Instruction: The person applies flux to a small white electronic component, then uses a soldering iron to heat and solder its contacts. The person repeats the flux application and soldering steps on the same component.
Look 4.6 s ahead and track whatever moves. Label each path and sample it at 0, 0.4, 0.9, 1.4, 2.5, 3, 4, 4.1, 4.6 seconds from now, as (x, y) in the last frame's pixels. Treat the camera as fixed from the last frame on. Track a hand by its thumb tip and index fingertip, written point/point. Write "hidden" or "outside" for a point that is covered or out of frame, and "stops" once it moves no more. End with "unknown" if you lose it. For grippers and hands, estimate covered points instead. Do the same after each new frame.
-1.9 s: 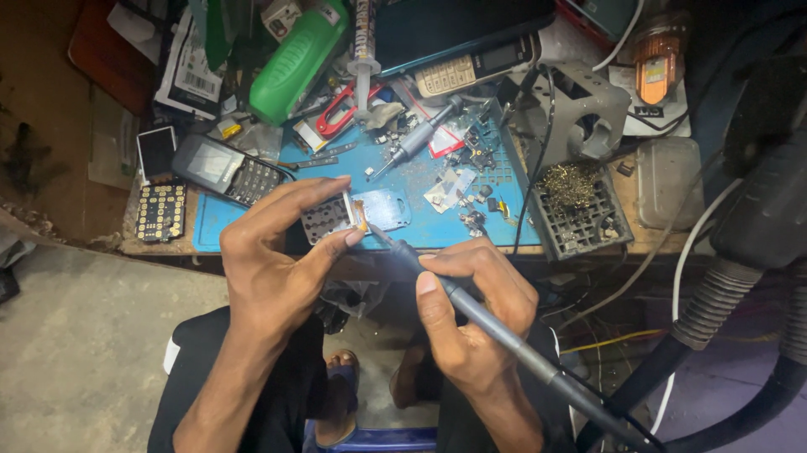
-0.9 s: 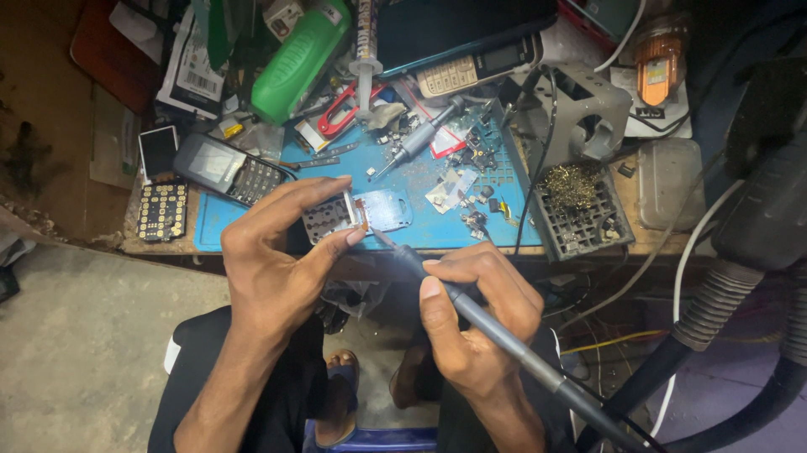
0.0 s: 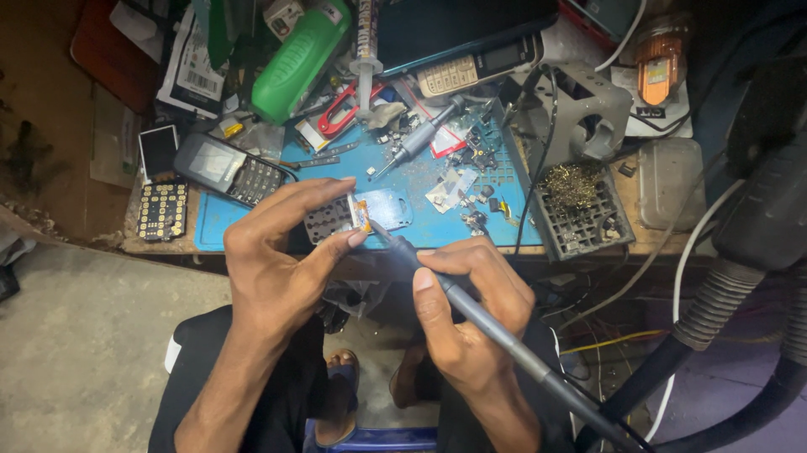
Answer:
grey soldering iron: (492, 327) (488, 317) (454, 292) (412, 293) (406, 290) (408, 292) (409, 294) stops
left hand: (363, 236)/(347, 182) (361, 236)/(349, 182) (362, 235)/(333, 167) (361, 236)/(301, 157) (361, 235)/(296, 154) (359, 233)/(295, 153) (358, 233)/(297, 150) (356, 235)/(306, 153) (353, 232)/(337, 182)
right hand: (424, 271)/(432, 265) (427, 266)/(436, 253) (412, 256)/(414, 215) (371, 256)/(381, 217) (370, 247)/(376, 213) (375, 252)/(379, 219) (377, 254)/(384, 222) stops

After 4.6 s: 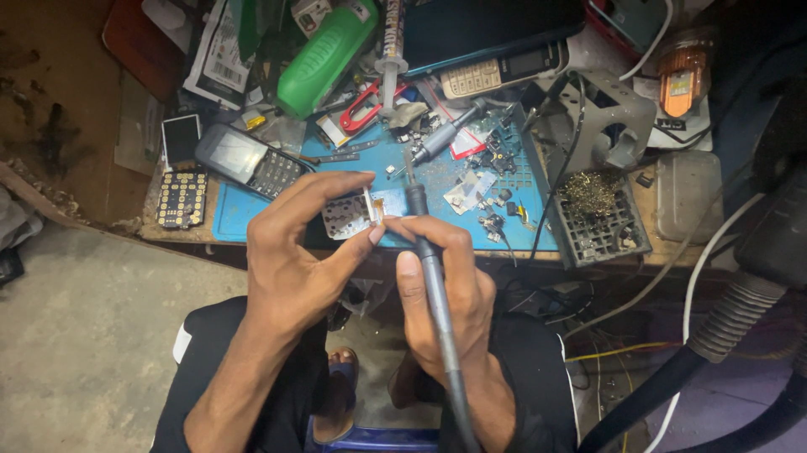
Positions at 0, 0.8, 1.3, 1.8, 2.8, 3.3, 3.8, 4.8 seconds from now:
small white display component with orange flex cable: (369, 205) (369, 206) (365, 215) (357, 222) (357, 226) (357, 225) (350, 227) (349, 226)
left hand: (377, 228)/(365, 179) (378, 230)/(365, 180) (369, 238)/(358, 190) (381, 246)/(367, 198) (383, 237)/(371, 207) (381, 239)/(372, 208) (375, 232)/(368, 211) (373, 234)/(369, 208)
right hand: (405, 252)/(414, 221) (402, 246)/(413, 219) (401, 246)/(411, 219) (401, 246)/(409, 219) (400, 251)/(409, 222) (417, 262)/(430, 232) (407, 258)/(420, 229) (409, 260)/(419, 232)

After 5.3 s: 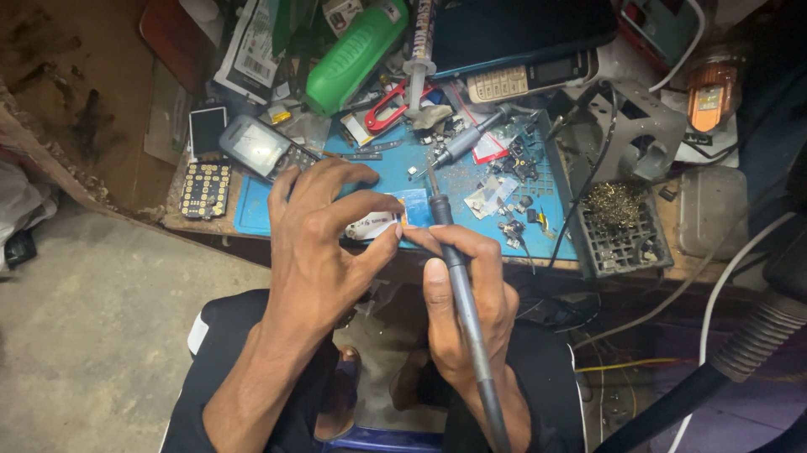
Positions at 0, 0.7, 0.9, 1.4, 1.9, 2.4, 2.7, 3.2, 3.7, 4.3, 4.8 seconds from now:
grey soldering iron: (465, 306) (523, 310) (535, 321) (527, 324) (524, 326) (518, 329) (515, 326) (510, 329) (506, 326) (501, 336) (494, 342)
right hand: (436, 260)/(446, 233) (486, 270)/(483, 233) (487, 274)/(477, 245) (475, 279)/(466, 256) (473, 275)/(465, 254) (467, 276)/(460, 255) (464, 276)/(458, 254) (463, 276)/(457, 253) (462, 278)/(457, 256) (458, 287)/(456, 264) (452, 295)/(454, 269)

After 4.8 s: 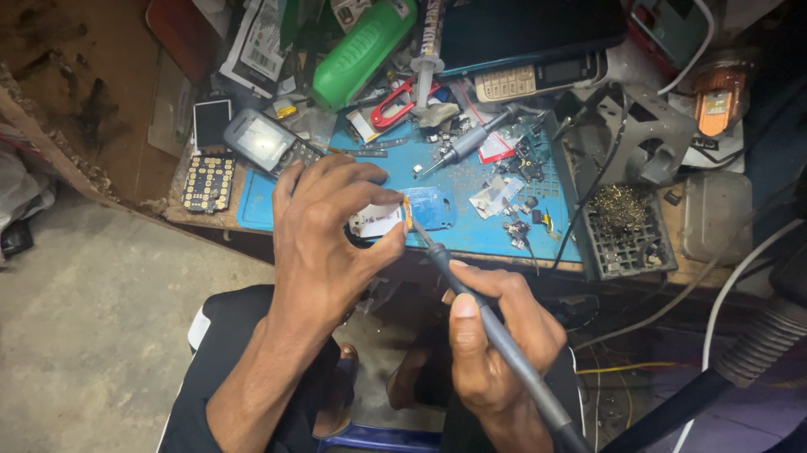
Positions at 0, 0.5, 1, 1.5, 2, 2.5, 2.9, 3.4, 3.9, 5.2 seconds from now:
grey soldering iron: (503, 341) (495, 349) (519, 324) (524, 320) (533, 325) (529, 320) (525, 302) (634, 313) (755, 310) (724, 252)
small white display component with orange flex cable: (381, 219) (380, 221) (378, 217) (378, 215) (381, 212) (386, 208) (420, 232) (403, 205) (414, 206) (411, 200)
left hand: (405, 231)/(394, 204) (404, 231)/(394, 205) (404, 228)/(382, 193) (396, 225)/(392, 213) (381, 245)/(367, 197) (383, 238)/(364, 191) (412, 264)/(407, 208) (408, 240)/(391, 182) (413, 231)/(398, 179) (415, 227)/(397, 171)
right hand: (462, 293)/(463, 267) (461, 303)/(463, 275) (490, 279)/(498, 246) (490, 274)/(498, 238) (492, 272)/(500, 236) (485, 273)/(493, 229) (460, 257)/(497, 214) (590, 264)/(617, 226) (696, 232)/(715, 215) (676, 195)/(635, 196)

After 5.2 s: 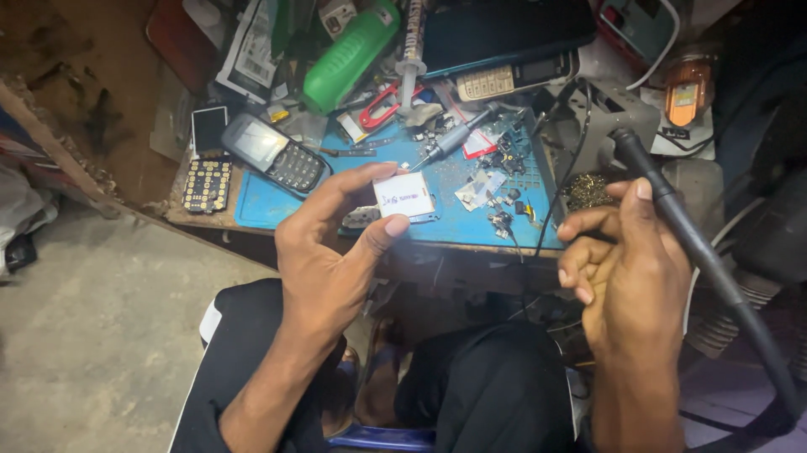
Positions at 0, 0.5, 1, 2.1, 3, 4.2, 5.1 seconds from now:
small white display component with orange flex cable: (403, 196) (382, 189) (373, 195) (373, 191) (376, 203) (391, 205) (398, 205)
flux syringe: (412, 45) (412, 45) (412, 45) (408, 34) (461, 199) (458, 262) (463, 259)
left hand: (408, 221)/(390, 171) (390, 211)/(368, 163) (383, 222)/(357, 167) (383, 215)/(357, 160) (393, 224)/(365, 160) (399, 229)/(388, 171) (401, 228)/(395, 174)
right hand: (647, 186)/(612, 189) (585, 217)/(546, 263) (463, 229)/(462, 212) (394, 124)/(389, 62) (528, 275)/(499, 201) (552, 333)/(465, 257) (570, 321)/(477, 287)

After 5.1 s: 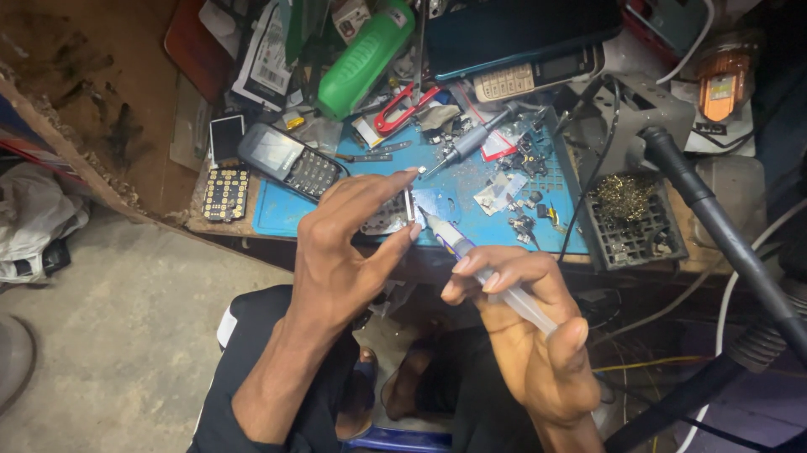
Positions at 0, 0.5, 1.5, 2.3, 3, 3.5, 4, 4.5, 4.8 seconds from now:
left hand: (413, 230)/(407, 174) (414, 229)/(413, 174) (413, 229)/(401, 177) (410, 231)/(399, 187) (410, 228)/(396, 186) (412, 230)/(394, 175) (410, 227)/(384, 164) (409, 228)/(383, 162) (407, 234)/(384, 153)
right hand: (590, 328)/(492, 290) (589, 326)/(486, 296) (586, 326)/(481, 296) (582, 326)/(477, 303) (577, 327)/(471, 306) (577, 327)/(471, 307) (578, 334)/(472, 311) (583, 343)/(472, 313) (574, 342)/(468, 312)

